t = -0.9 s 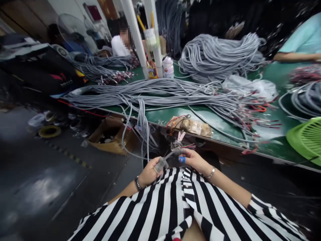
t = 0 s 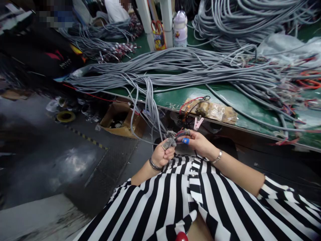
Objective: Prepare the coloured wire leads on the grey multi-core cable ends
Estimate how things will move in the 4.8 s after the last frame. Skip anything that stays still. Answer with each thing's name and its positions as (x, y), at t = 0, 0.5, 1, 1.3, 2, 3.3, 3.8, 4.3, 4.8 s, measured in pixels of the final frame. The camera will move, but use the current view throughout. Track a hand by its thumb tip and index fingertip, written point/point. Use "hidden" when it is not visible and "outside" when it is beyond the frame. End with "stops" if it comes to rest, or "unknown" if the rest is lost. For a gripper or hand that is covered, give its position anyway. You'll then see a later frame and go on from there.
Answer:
grey multi-core cable with coloured wire leads: (172, 139) (172, 141) (174, 142) (173, 141) (176, 146) (169, 146) (162, 138) (170, 144) (172, 143)
left hand: (170, 138)/(171, 147) (170, 141)/(169, 150) (173, 143)/(172, 152) (171, 143)/(176, 149) (175, 149)/(176, 148) (173, 148)/(172, 148) (166, 140)/(166, 141) (171, 147)/(172, 144) (171, 147)/(172, 144)
right hand: (182, 141)/(179, 135) (179, 137)/(177, 132) (178, 140)/(177, 134) (180, 138)/(181, 137) (187, 145)/(190, 141) (171, 144)/(177, 145) (172, 169)/(179, 170) (186, 143)/(191, 146) (184, 148)/(189, 148)

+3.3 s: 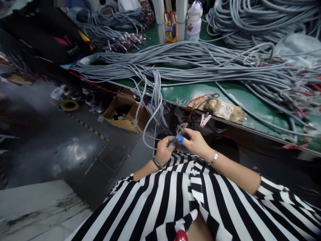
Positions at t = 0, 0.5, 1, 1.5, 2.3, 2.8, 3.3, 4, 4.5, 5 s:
grey multi-core cable with coloured wire leads: (174, 140) (168, 131) (175, 138) (176, 137) (175, 136) (172, 132) (173, 133) (174, 133) (171, 134) (170, 134)
left hand: (178, 142)/(177, 143) (171, 133)/(170, 135) (176, 141)/(176, 138) (176, 141)/(176, 138) (175, 135)/(173, 133) (170, 135)/(171, 142) (174, 137)/(171, 143) (171, 132)/(174, 140) (172, 136)/(170, 143) (170, 135)/(167, 144)
right hand: (177, 137)/(182, 140) (176, 162)/(182, 164) (192, 138)/(196, 142) (189, 143)/(193, 144) (176, 152)/(181, 154) (177, 132)/(180, 122) (177, 132)/(180, 129) (176, 135)/(181, 133) (178, 129)/(183, 133) (186, 143)/(186, 139)

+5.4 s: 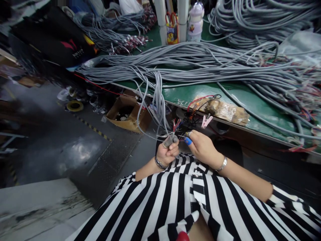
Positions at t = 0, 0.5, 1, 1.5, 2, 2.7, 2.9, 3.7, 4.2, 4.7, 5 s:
left hand: (173, 136)/(173, 144) (174, 136)/(177, 142) (172, 135)/(175, 141) (173, 137)/(175, 141) (176, 140)/(176, 140) (175, 141)/(174, 141) (176, 142)/(176, 143) (173, 136)/(174, 145) (174, 137)/(174, 148) (171, 136)/(170, 134) (178, 140)/(175, 138)
right hand: (186, 140)/(188, 144) (183, 138)/(186, 144) (183, 140)/(187, 146) (182, 139)/(186, 146) (182, 139)/(187, 146) (181, 138)/(184, 134) (182, 137)/(185, 135) (176, 139)/(176, 127) (185, 138)/(181, 139) (189, 134)/(188, 137) (177, 138)/(180, 142)

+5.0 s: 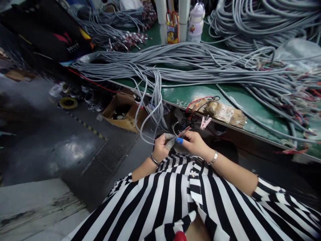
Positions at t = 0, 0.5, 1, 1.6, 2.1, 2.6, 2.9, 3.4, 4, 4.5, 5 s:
grey multi-core cable with coloured wire leads: (174, 138) (169, 130) (171, 135) (165, 134) (182, 132) (192, 128) (193, 136) (192, 150) (189, 134) (196, 126) (198, 128)
left hand: (176, 141)/(174, 139) (170, 131)/(166, 135) (171, 135)/(172, 143) (166, 134)/(165, 143) (181, 134)/(182, 131) (192, 128)/(191, 129) (193, 137)/(192, 136) (191, 150)/(191, 150) (189, 133)/(188, 133) (197, 126)/(194, 127) (199, 129)/(196, 129)
right hand: (176, 139)/(179, 142) (182, 152)/(186, 155) (181, 139)/(178, 128) (189, 141)/(190, 144) (210, 131)/(205, 140) (214, 116)/(206, 126) (218, 127)/(204, 139) (199, 144)/(201, 146) (218, 125)/(212, 134) (213, 114)/(204, 124) (211, 114)/(204, 122)

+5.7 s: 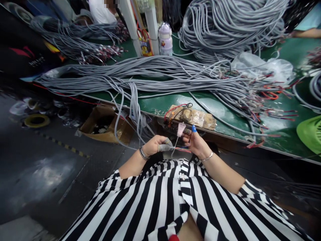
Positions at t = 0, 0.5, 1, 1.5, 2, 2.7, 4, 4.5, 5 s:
grey multi-core cable with coloured wire leads: (173, 148) (169, 151) (170, 154) (173, 134) (176, 138) (174, 146) (173, 138) (176, 140) (164, 145)
left hand: (172, 149)/(172, 150) (168, 152)/(168, 151) (168, 154)/(169, 154) (171, 134)/(173, 134) (175, 139)/(174, 139) (172, 148)/(173, 148) (172, 139)/(171, 140) (175, 140)/(174, 141) (162, 148)/(164, 149)
right hand: (192, 125)/(186, 133) (181, 141)/(178, 151) (178, 139)/(182, 141) (181, 125)/(179, 132) (184, 121)/(181, 130) (190, 126)/(182, 134) (183, 125)/(181, 132) (184, 125)/(180, 130) (185, 140)/(180, 139)

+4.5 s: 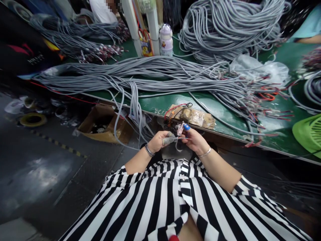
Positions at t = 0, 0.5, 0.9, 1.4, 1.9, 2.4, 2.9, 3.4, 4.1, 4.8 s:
grey multi-core cable with coloured wire leads: (176, 139) (164, 143) (166, 148) (167, 152) (169, 135) (175, 135) (176, 140) (165, 151) (176, 136) (168, 151)
left hand: (175, 139)/(174, 140) (163, 146)/(164, 147) (171, 152)/(166, 149) (164, 154)/(167, 159) (168, 137)/(170, 134) (175, 138)/(176, 136) (176, 143)/(177, 141) (165, 154)/(167, 149) (175, 138)/(177, 135) (167, 153)/(169, 150)
right hand: (185, 123)/(180, 129) (185, 139)/(180, 138) (169, 148)/(168, 147) (177, 151)/(176, 153) (189, 126)/(185, 137) (184, 122)/(181, 131) (188, 122)/(182, 132) (188, 123)/(184, 133) (184, 121)/(181, 131) (191, 122)/(186, 132)

